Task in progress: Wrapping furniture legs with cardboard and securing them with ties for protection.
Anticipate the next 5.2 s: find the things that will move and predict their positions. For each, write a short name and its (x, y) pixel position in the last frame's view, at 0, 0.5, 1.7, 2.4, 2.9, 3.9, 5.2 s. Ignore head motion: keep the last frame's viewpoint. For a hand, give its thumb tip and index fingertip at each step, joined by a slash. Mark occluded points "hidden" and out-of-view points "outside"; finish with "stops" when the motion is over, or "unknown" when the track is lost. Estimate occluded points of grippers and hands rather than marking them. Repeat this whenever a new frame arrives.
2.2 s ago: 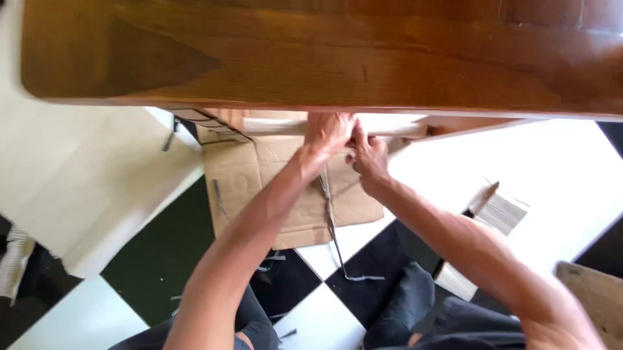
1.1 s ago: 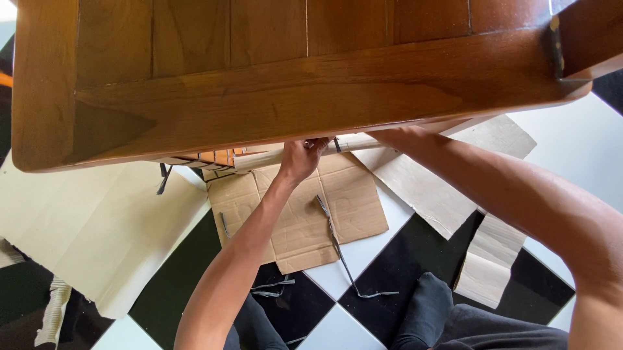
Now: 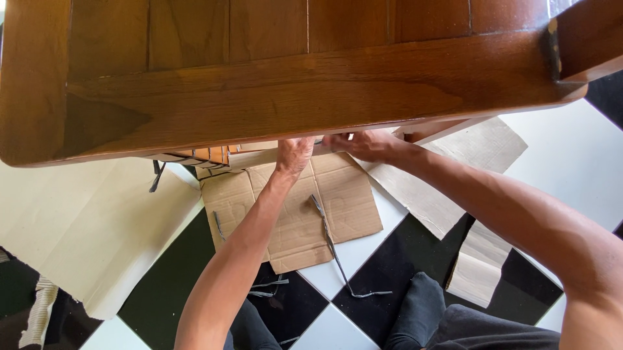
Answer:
dark grey plastic tie strip: (321, 141) (322, 138) (331, 142) (327, 142) (328, 135) (339, 133) (338, 135)
left hand: (322, 132)/(319, 120) (334, 144)/(335, 133) (329, 127)/(320, 117) (328, 135)/(324, 127) (325, 133)/(326, 134) (335, 143)/(334, 146) (336, 133)/(335, 140)
right hand: (335, 144)/(331, 141) (328, 127)/(332, 142) (330, 123)/(337, 134) (355, 132)/(335, 126) (333, 120)/(335, 117) (340, 117)/(344, 125) (331, 122)/(335, 130)

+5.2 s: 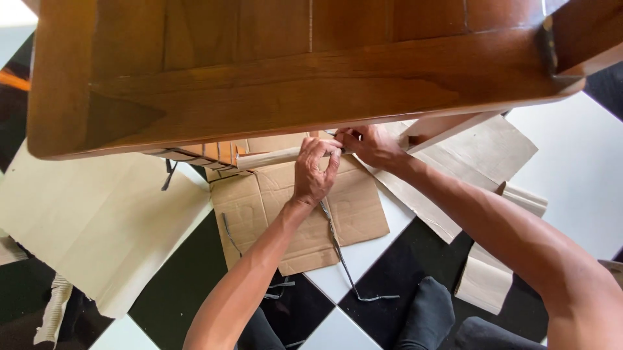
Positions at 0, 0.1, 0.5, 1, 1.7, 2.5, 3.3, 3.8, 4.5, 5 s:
dark grey plastic tie strip: (342, 148) (343, 146) (348, 143) (339, 145) (343, 143) (330, 141) (322, 166) stops
long grey plastic tie strip: (340, 255) (340, 255) (340, 255) (340, 255) (340, 255) (340, 255) (336, 254) (309, 218) (295, 188) (298, 186)
left hand: (339, 147)/(338, 153) (339, 142)/(337, 148) (327, 130)/(325, 135) (334, 143)/(333, 130) (333, 135)/(338, 129) (320, 134)/(317, 133) (283, 146)/(283, 118) (278, 144)/(271, 140) (283, 138)/(287, 136) (294, 137)/(290, 140)
right hand: (335, 135)/(339, 143) (336, 138)/(337, 143) (331, 137)/(330, 144) (336, 138)/(335, 136) (345, 132)/(346, 131) (343, 142)/(350, 143) (331, 232)/(343, 229) (316, 195)/(318, 196) (301, 158)/(300, 156) (301, 164)/(296, 163)

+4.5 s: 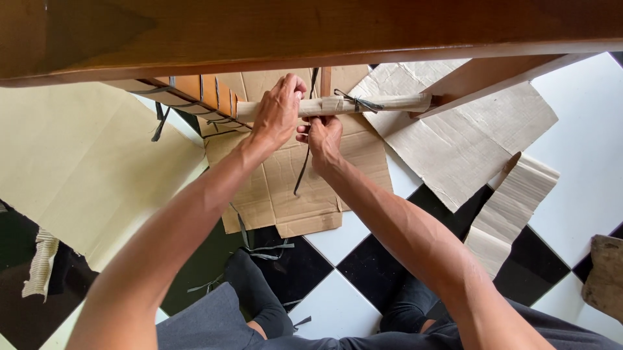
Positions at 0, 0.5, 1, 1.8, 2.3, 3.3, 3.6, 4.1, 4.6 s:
long grey plastic tie strip: (310, 144) (313, 141) (311, 96) (312, 101) (309, 93) (305, 95) (303, 87) (313, 86) (303, 95)
left hand: (296, 92)/(300, 90) (307, 91)/(303, 95) (307, 80)/(307, 83) (313, 83)/(307, 80) (312, 80)/(307, 67) (305, 73)/(294, 78) (305, 74)/(300, 74) (318, 74)/(313, 73) (288, 91)/(288, 90)
right hand: (313, 117)/(311, 115) (313, 122)/(307, 122) (318, 89)/(315, 104) (339, 61)/(339, 74) (307, 101)/(313, 98) (302, 101)/(304, 104) (306, 90)/(304, 100) (307, 93)/(312, 104) (305, 93)/(301, 89)

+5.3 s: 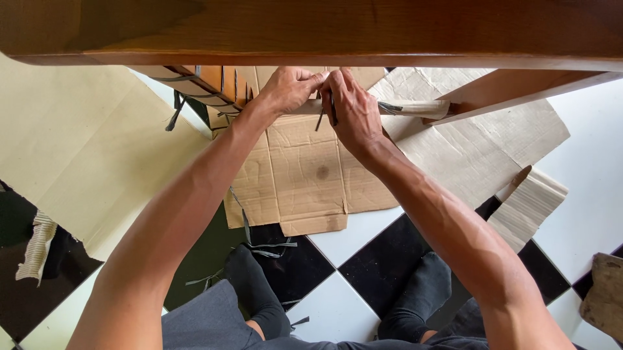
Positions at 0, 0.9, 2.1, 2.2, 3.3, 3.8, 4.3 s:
long grey plastic tie strip: (323, 105) (314, 110) (318, 106) (317, 106) (321, 108) (323, 119) (325, 119)
left hand: (327, 79)/(320, 99) (318, 55)/(308, 72) (304, 115)/(304, 137) (301, 111)/(303, 135) (304, 98)/(306, 104) (321, 116)/(320, 115) (320, 107)/(331, 105)
right hand: (326, 90)/(330, 87) (321, 140)/(326, 143) (314, 89)/(319, 93) (314, 88)/(318, 91) (323, 106)/(323, 113) (330, 115)/(327, 107) (326, 105)/(331, 102)

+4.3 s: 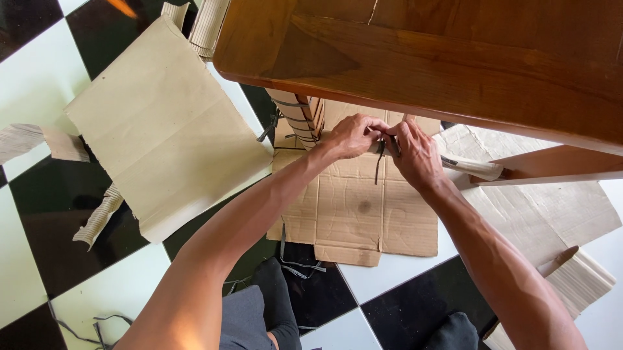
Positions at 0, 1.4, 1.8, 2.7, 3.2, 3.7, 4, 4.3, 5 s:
left hand: (379, 135)/(389, 135) (368, 190)/(379, 181) (357, 347)/outside (352, 243)/(393, 227) (409, 290)/(464, 282) outside outside outside/(501, 344) (434, 331)/(485, 310)
right hand: (384, 135)/(389, 132) (419, 167)/(419, 155) (443, 226)/(440, 216) (403, 201)/(413, 213) (345, 215)/(351, 217) (347, 182)/(348, 189) (364, 184)/(365, 193) (363, 197)/(365, 207) (374, 216)/(376, 221)

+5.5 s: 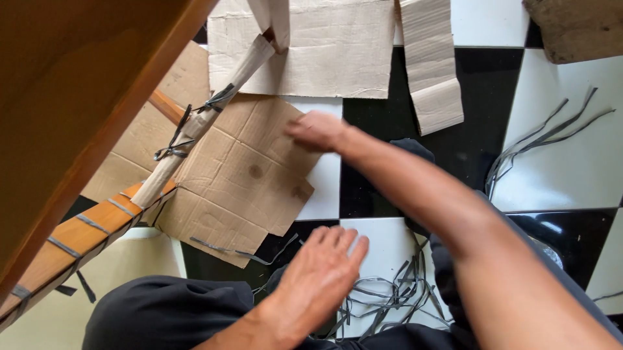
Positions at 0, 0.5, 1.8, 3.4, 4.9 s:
grey plastic tie strip: (243, 255) (243, 255) (243, 255) (230, 260) (106, 139)
left hand: (350, 269)/(358, 238) (360, 281)/(361, 264) (374, 261)/(383, 249) (213, 249)/(213, 239) (127, 157)/(119, 146)
right hand: (298, 131)/(299, 136) (399, 85)/(414, 88) (512, 253)/(512, 253) (257, 174)/(249, 171) (149, 176)/(169, 177)

